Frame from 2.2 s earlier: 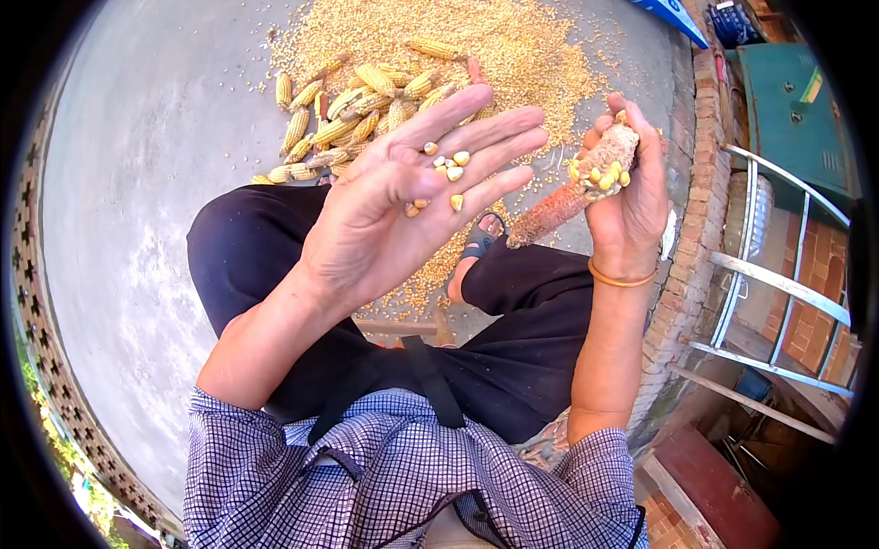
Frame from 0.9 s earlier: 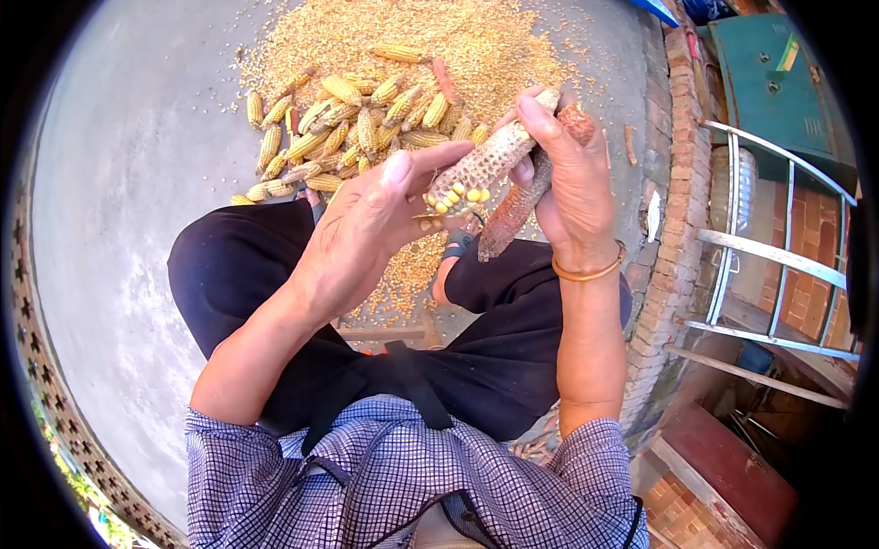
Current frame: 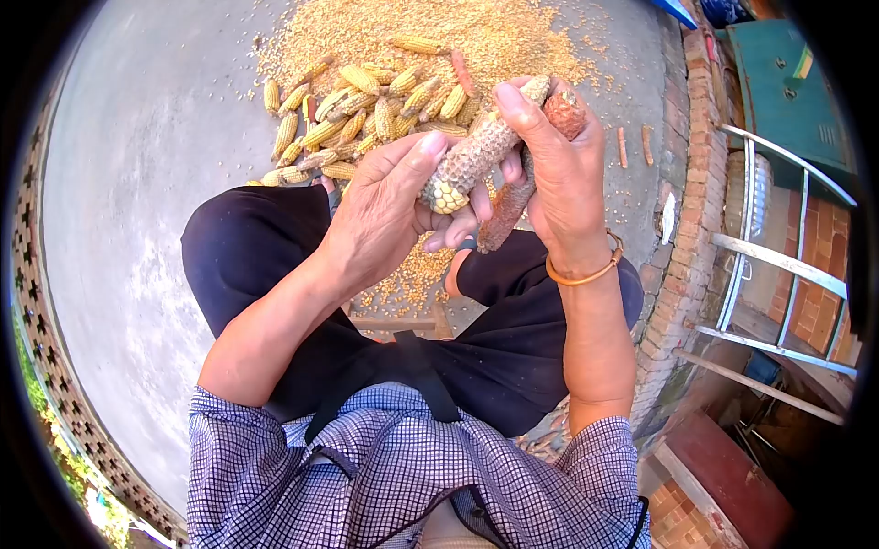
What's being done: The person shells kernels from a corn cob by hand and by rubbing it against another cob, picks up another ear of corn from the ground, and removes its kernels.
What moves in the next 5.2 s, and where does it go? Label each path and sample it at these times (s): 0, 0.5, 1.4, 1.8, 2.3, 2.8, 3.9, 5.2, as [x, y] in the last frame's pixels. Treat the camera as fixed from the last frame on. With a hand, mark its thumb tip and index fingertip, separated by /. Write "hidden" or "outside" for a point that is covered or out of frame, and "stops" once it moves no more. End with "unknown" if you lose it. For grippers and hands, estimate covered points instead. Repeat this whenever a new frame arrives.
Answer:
pale, mostly shelled corn cob: [481, 148] [486, 142] [482, 132] [472, 129] [470, 131] [465, 127] [487, 132] [446, 113]
left hand: [435, 128]/[485, 155] [428, 131]/[481, 129] [401, 116]/[469, 122] [396, 122]/[447, 127] [397, 112]/[446, 131] [383, 105]/[431, 121] [422, 136]/[448, 138] [398, 137]/[393, 102]
right hand: [505, 92]/[503, 95] [529, 79]/[499, 70] [540, 80]/[510, 67] [523, 86]/[508, 73] [531, 95]/[519, 72] [535, 100]/[520, 77] [497, 126]/[508, 91] [539, 118]/[516, 89]

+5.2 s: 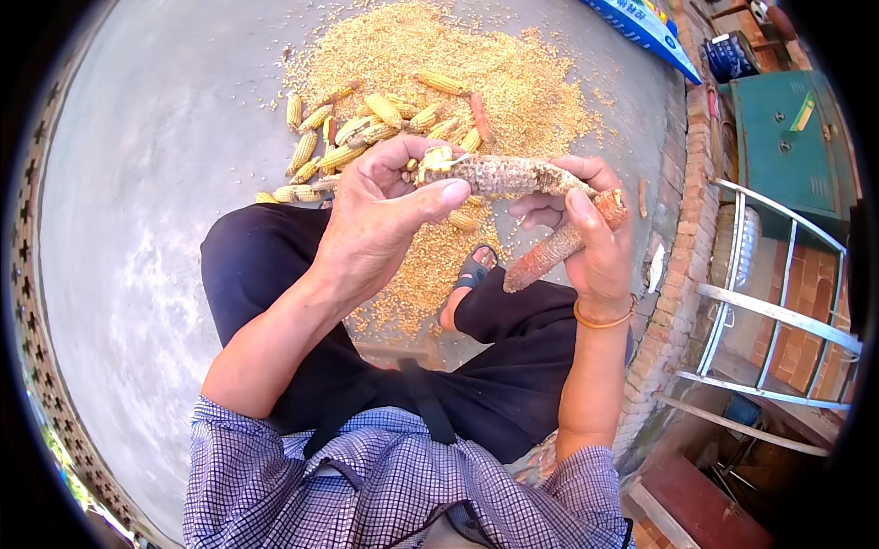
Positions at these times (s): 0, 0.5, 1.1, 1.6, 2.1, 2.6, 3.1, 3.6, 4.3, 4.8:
pale, mostly shelled corn cob: [499, 174] [493, 218] [489, 200] [460, 200] [463, 202] [461, 197] [454, 197] [447, 191] [459, 192] [458, 188]
bare reddish corn cob: [560, 244] [555, 262] [547, 245] [500, 262] [489, 268] [484, 265] [473, 262] [467, 253] stops
left hand: [462, 190]/[454, 155] [468, 219]/[476, 161] [471, 195]/[481, 144] [446, 144]/[483, 132] [460, 153]/[498, 135] [453, 153]/[496, 132] [443, 133]/[495, 138] [430, 127]/[482, 123] [454, 141]/[486, 121] [444, 126]/[492, 118]
right hand: [572, 189]/[554, 160] [533, 235]/[500, 212] [492, 258]/[488, 217] [440, 270]/[447, 225] [431, 256]/[437, 218] [428, 250]/[436, 208] [424, 239]/[434, 205] [422, 233]/[432, 193] [428, 234]/[439, 201] [433, 226]/[445, 201]

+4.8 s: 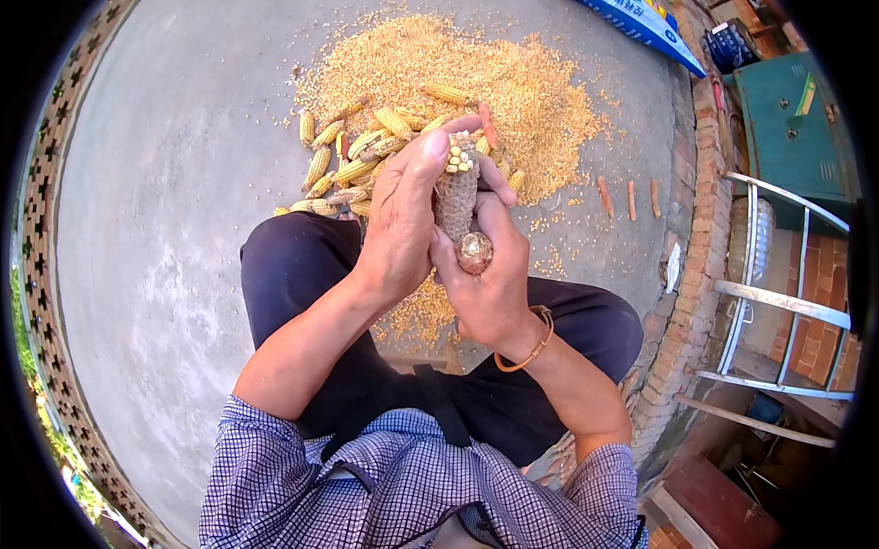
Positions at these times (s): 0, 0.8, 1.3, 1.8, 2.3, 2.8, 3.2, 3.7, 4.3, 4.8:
bare reddish corn cob: [474, 253] [469, 253] [474, 247] [471, 258] [467, 252] [495, 264] [478, 286] [479, 284] [468, 297] [470, 297]
handful of loose corn kernels: hidden hidden hidden hidden hidden [426, 178] [413, 178] [407, 197] [398, 177] [402, 207]
left hand: [436, 136]/[484, 125] [441, 126]/[495, 137] [447, 123]/[497, 125] [448, 128]/[496, 132] [449, 132]/[488, 129] [416, 118]/[478, 112] [404, 109]/[474, 101] [422, 133]/[468, 115] [394, 115]/[462, 107] [425, 147]/[465, 119]
right hand: [435, 231]/[445, 207] [431, 231]/[458, 202] [440, 232]/[463, 200] [430, 245]/[463, 206] [431, 239]/[463, 197] [455, 230]/[449, 204] [495, 223]/[458, 220] [483, 230]/[450, 226] [505, 209]/[464, 204] [497, 224]/[460, 205]

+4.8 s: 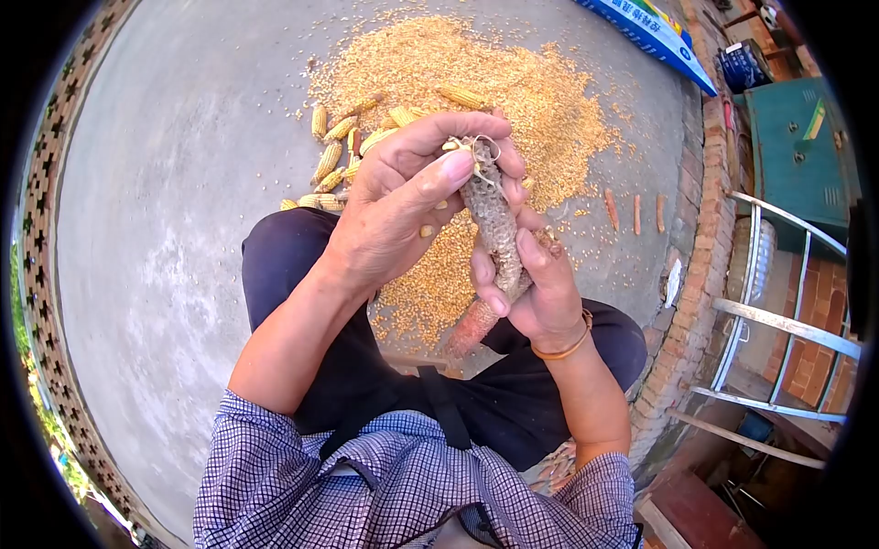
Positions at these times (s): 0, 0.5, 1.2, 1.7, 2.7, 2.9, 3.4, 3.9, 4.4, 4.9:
pale, mostly shelled corn cob: [493, 213] [472, 229] [477, 223] [469, 225] [490, 210] [491, 207] [480, 221] [485, 216] [510, 197] [554, 188]
bare reddish corn cob: [492, 303] [497, 286] [492, 300] [501, 286] [497, 302] [497, 303] [498, 298] [518, 279] [507, 301] [530, 286]
handful of loose corn kernels: [435, 211] [435, 209] [435, 205] [438, 205] [445, 204] [446, 189] [448, 183] [450, 178] [452, 173] [459, 178]
left hand: [465, 153]/[502, 128] [476, 162]/[489, 161] [457, 152]/[496, 148] [448, 137]/[497, 153] [455, 147]/[499, 117] [453, 141]/[501, 117] [441, 143]/[489, 136] [459, 148]/[490, 136] [408, 118]/[481, 128] [390, 106]/[498, 116]
right hand: [524, 234]/[486, 212] [468, 252]/[461, 234] [493, 238]/[465, 232] [469, 253]/[460, 238] [513, 237]/[480, 232] [517, 236]/[476, 228] [499, 246]/[474, 244] [479, 248]/[479, 231] [533, 223]/[493, 214] [575, 200]/[540, 190]

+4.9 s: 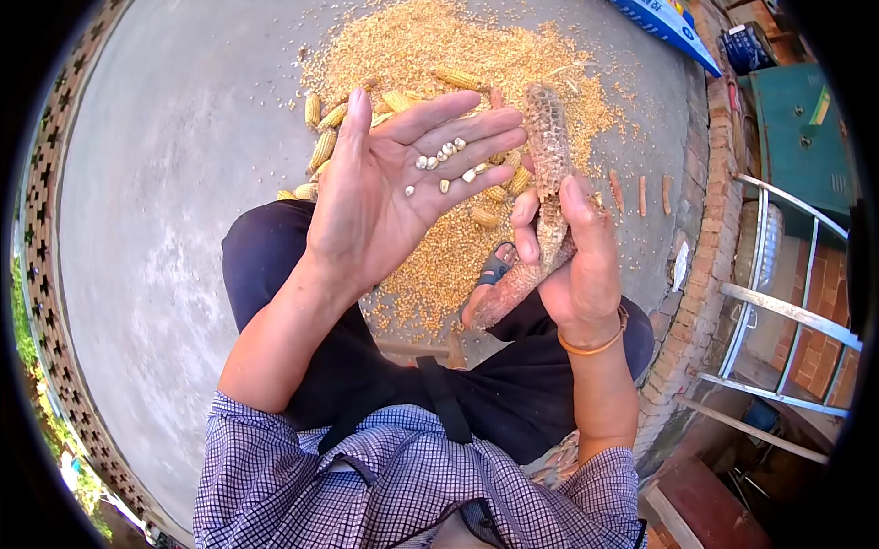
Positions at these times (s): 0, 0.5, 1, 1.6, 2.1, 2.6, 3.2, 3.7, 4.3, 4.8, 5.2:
pale, mostly shelled corn cob: [549, 167] [561, 162] [567, 160] [711, 192] [594, 367] hidden hidden hidden hidden hidden hidden
bare reddish corn cob: [525, 277] [529, 272] [532, 273] [647, 299] [588, 416] [517, 461] [634, 402] [637, 397] [639, 389] [640, 389] [688, 354]
full yellow ear of corn: [483, 217] [483, 217] [483, 217] [483, 217] [483, 217] [483, 217] [483, 217] [483, 217] [483, 217] [482, 201] [567, 97]
handful of loose corn kernels: [441, 161] [446, 166] [448, 161] [439, 157] [417, 144] hidden hidden hidden hidden hidden hidden
left hand: [361, 87]/[483, 90] [358, 84]/[492, 98] [354, 83]/[487, 95] [398, 101]/[462, 125] [402, 104]/[439, 117] [731, 416]/[707, 401] [439, 103]/[424, 81] [475, 235]/[470, 229] [479, 235]/[477, 233] [479, 210]/[485, 207] [578, 110]/[566, 81]
right hand: [572, 180]/[534, 170] [585, 178]/[548, 176] [589, 175]/[554, 166] [733, 219]/[694, 183] [594, 368]/[590, 375] [537, 429]/[535, 430] [641, 374]/[652, 368] [638, 368]/[651, 360] [640, 371]/[651, 361] [641, 364]/[655, 354] [683, 329]/[712, 317]

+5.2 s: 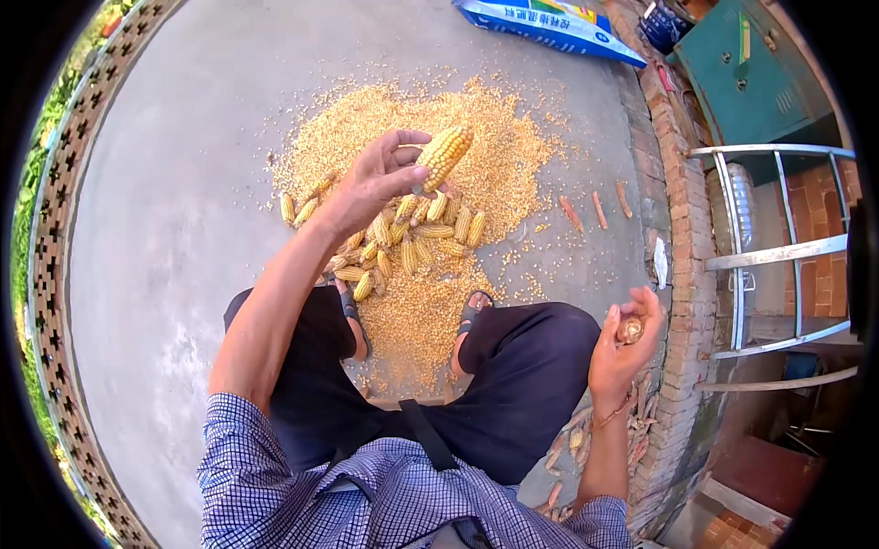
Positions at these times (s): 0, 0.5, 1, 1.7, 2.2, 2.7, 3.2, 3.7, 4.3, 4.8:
bare reddish corn cob: [628, 332] [485, 217] [449, 238] [452, 231] [459, 229] [442, 236] [466, 211] [461, 220] [461, 233] [453, 204]
full yellow ear of corn: [441, 156] [359, 168] [334, 161] [374, 201] [397, 216] [403, 226] [424, 245] [418, 226] [423, 229] [423, 252]
left hand: [431, 167]/[431, 146] [316, 178]/[367, 150] [314, 177]/[341, 153] [377, 233]/[380, 173] [403, 243]/[396, 192] [422, 249]/[407, 204] [433, 271]/[427, 218] [440, 252]/[438, 223] [439, 256]/[439, 239] [429, 259]/[419, 223]
right hand: [616, 311]/[640, 289] [462, 178]/[482, 158] [424, 194]/[427, 182] [421, 209]/[424, 188] [435, 201]/[433, 180] [427, 201]/[425, 182] [436, 183]/[439, 193] [421, 196]/[430, 187] [436, 174]/[430, 189] [431, 188]/[440, 192]

